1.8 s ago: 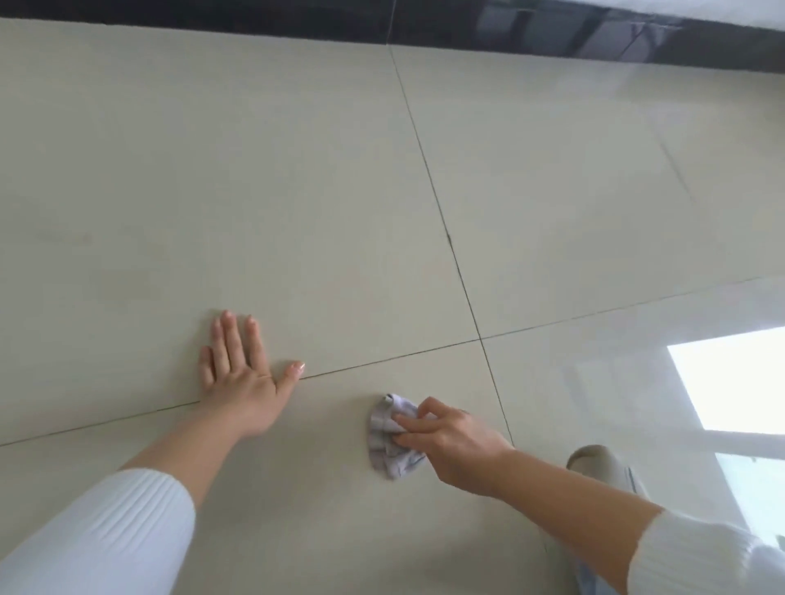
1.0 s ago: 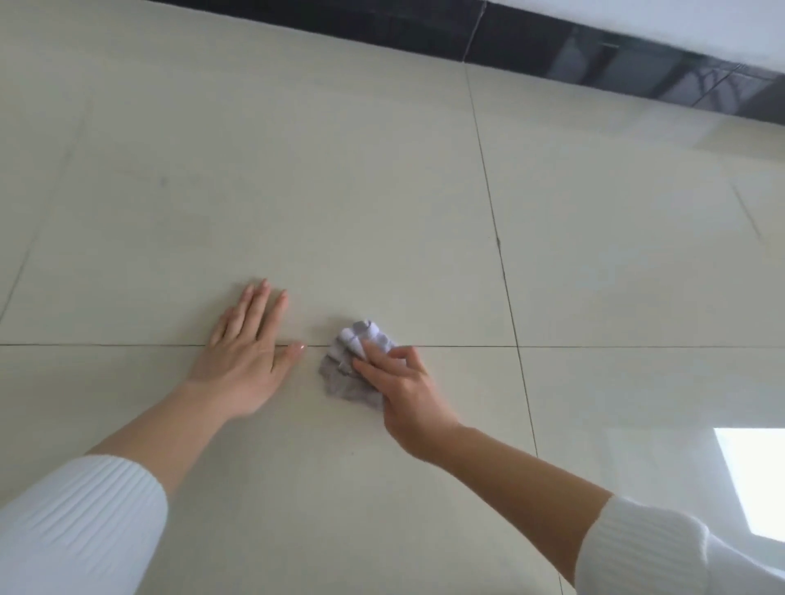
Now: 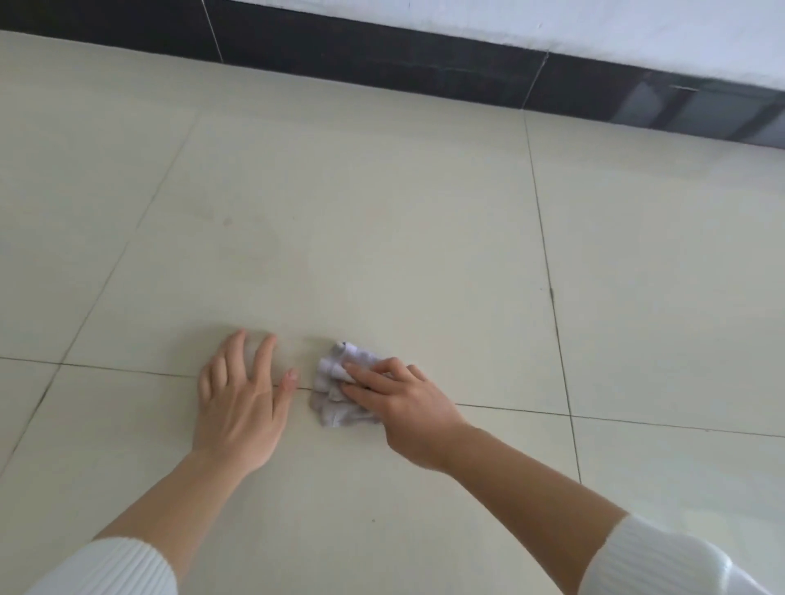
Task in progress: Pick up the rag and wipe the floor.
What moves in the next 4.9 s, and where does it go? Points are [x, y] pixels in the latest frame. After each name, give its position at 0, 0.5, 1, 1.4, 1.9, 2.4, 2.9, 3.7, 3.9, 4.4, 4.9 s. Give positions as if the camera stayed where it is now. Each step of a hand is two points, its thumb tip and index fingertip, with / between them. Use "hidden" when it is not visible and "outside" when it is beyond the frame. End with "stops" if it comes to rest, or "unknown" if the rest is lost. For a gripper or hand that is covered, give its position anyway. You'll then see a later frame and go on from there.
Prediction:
lavender-gray checked rag: [345, 385] [521, 255] [384, 256] [406, 183] [474, 170] [315, 221] [308, 167] [287, 264] [282, 362] [370, 304] [371, 385]
left hand: [292, 374]/[268, 353] [295, 289]/[272, 262] [293, 291]/[276, 262] [294, 293]/[277, 265] [294, 293]/[276, 266] [294, 295]/[275, 265] [294, 295]/[277, 266] [270, 282]/[250, 251] [254, 295]/[239, 269] [225, 424]/[203, 375] [222, 501]/[208, 429]
right hand: [394, 412]/[347, 388] [529, 287]/[525, 250] [423, 270]/[391, 256] [413, 200]/[404, 185] [475, 184]/[477, 167] [349, 223]/[316, 224] [314, 181]/[303, 168] [315, 273]/[279, 261] [334, 367]/[278, 361] [389, 331]/[362, 310] [430, 408]/[368, 383]

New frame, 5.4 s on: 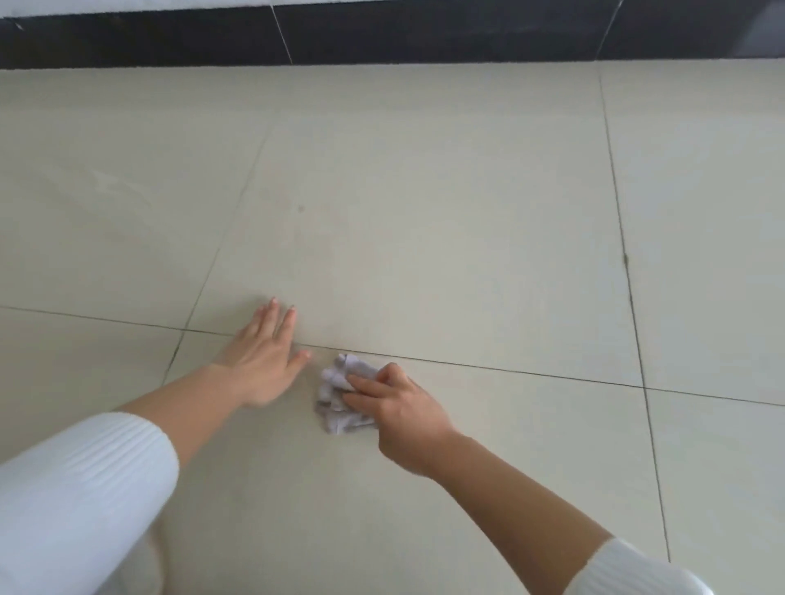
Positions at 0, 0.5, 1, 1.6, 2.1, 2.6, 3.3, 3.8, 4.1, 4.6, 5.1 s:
lavender-gray checked rag: [347, 393] [391, 251] [410, 190] [327, 196] [289, 158] [384, 109] [367, 141] [285, 237] [319, 162] [302, 233] [313, 254]
left hand: [308, 347]/[289, 304] [245, 291]/[229, 254] [231, 210]/[211, 195] [228, 213]/[210, 197] [229, 215]/[211, 199] [229, 214]/[212, 199] [230, 216]/[213, 201] [231, 217]/[215, 200] [230, 214]/[215, 198] [227, 221]/[213, 200] [205, 300]/[210, 268]
right hand: [390, 422]/[347, 404] [409, 283]/[393, 239] [421, 208]/[415, 169] [352, 198]/[333, 195] [307, 179]/[283, 155] [381, 132]/[385, 108] [380, 168]/[368, 134] [322, 241]/[285, 239] [321, 188]/[315, 153] [337, 252]/[303, 228] [317, 293]/[311, 246]

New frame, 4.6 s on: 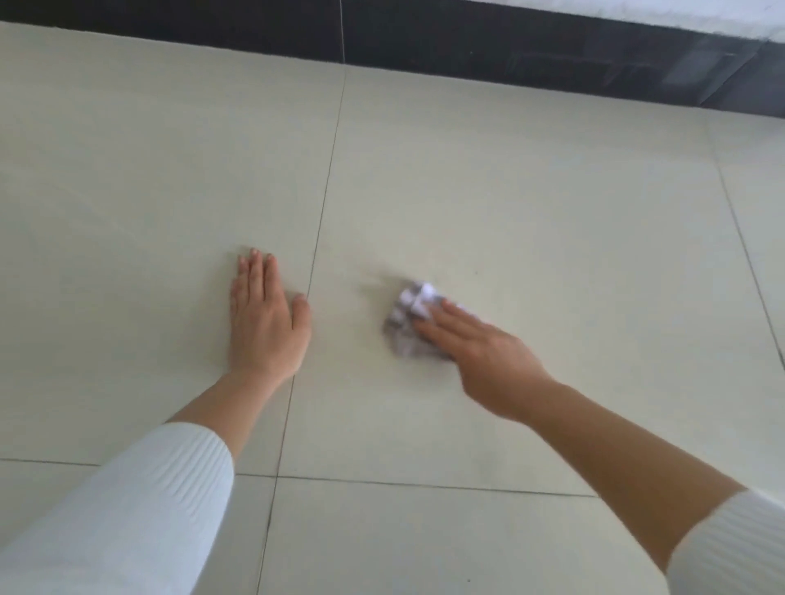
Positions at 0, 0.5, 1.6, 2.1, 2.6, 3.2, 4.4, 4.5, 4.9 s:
lavender-gray checked rag: [418, 321] [440, 354] outside [370, 487] [377, 379] [262, 430] [95, 408] [74, 506] [235, 312]
left hand: [298, 296]/[265, 259] [296, 427]/[289, 373] [257, 543]/[242, 472] [211, 541]/[165, 470] [148, 539]/[100, 470] [119, 535]/[113, 468] outside/[8, 451] outside outside/[12, 440]
right hand: [475, 353]/[419, 315] [449, 406]/[435, 341] outside [409, 556]/[360, 477] [416, 431]/[378, 365] [328, 447]/[263, 422] [148, 453]/[83, 422] [139, 528]/[61, 518] [292, 344]/[227, 306]

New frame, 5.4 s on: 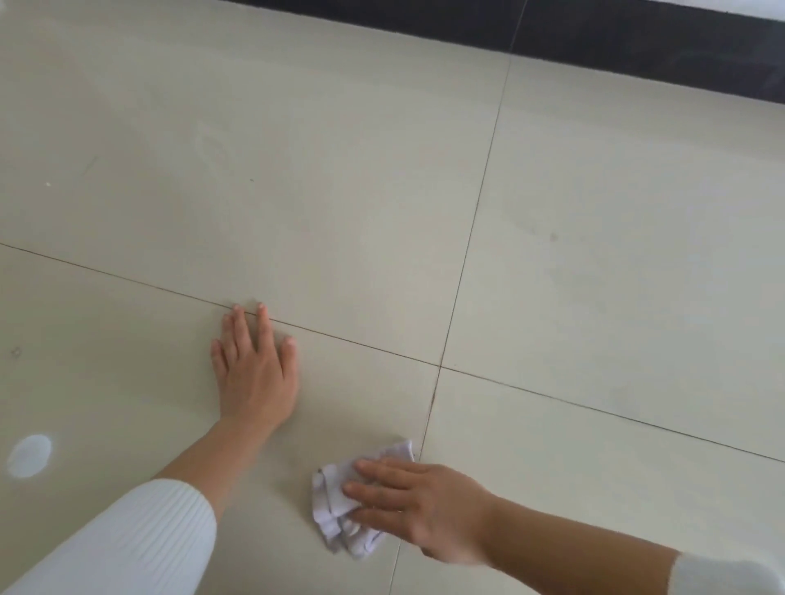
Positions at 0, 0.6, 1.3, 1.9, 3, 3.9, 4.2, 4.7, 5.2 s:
lavender-gray checked rag: [356, 496] [407, 317] [407, 143] [491, 184] [285, 158] [297, 139] [240, 150] [178, 408] [303, 291]
left hand: [286, 342]/[258, 310] [318, 278]/[309, 248] [322, 229]/[315, 199] [325, 229]/[316, 203] [333, 233]/[320, 200] [157, 245]/[139, 216] [158, 245]/[141, 216] [173, 271]/[156, 233] [102, 354]/[130, 302]
right hand: [400, 510]/[363, 508] [439, 352]/[393, 319] [417, 174]/[400, 137] [500, 214]/[494, 169] [317, 166]/[280, 158] [326, 166]/[294, 127] [264, 180]/[228, 143] [219, 438]/[160, 418] [318, 334]/[300, 275]

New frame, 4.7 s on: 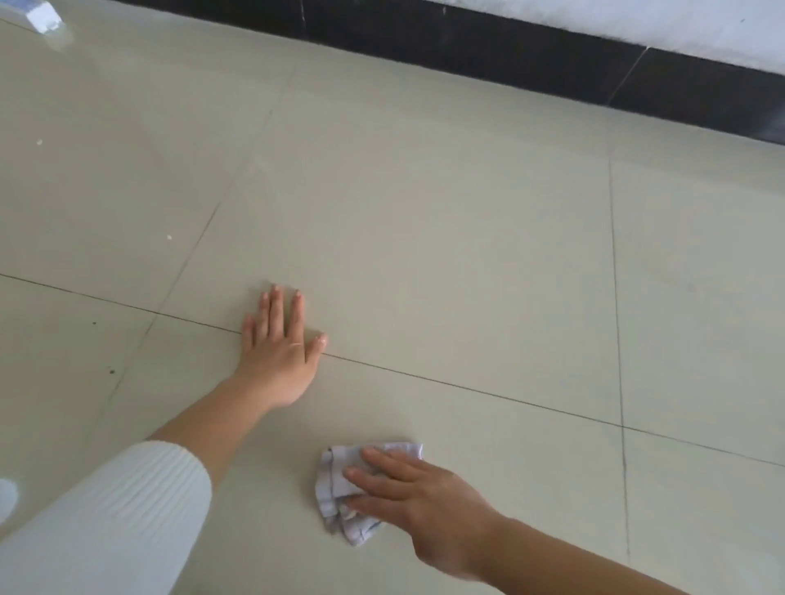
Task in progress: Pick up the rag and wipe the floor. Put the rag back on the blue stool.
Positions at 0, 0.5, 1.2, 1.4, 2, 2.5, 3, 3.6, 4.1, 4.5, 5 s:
lavender-gray checked rag: [361, 488] [476, 353] [448, 419] [371, 559] [370, 563] hidden hidden hidden hidden hidden hidden
left hand: [321, 332]/[295, 290] [294, 438]/[287, 369] [295, 433]/[288, 375] [299, 433]/[288, 376] [281, 455]/[273, 398] unknown
right hand: [412, 521]/[349, 503] [497, 399]/[471, 337] [489, 473]/[439, 406] outside/[354, 559] [407, 516]/[396, 521] unknown

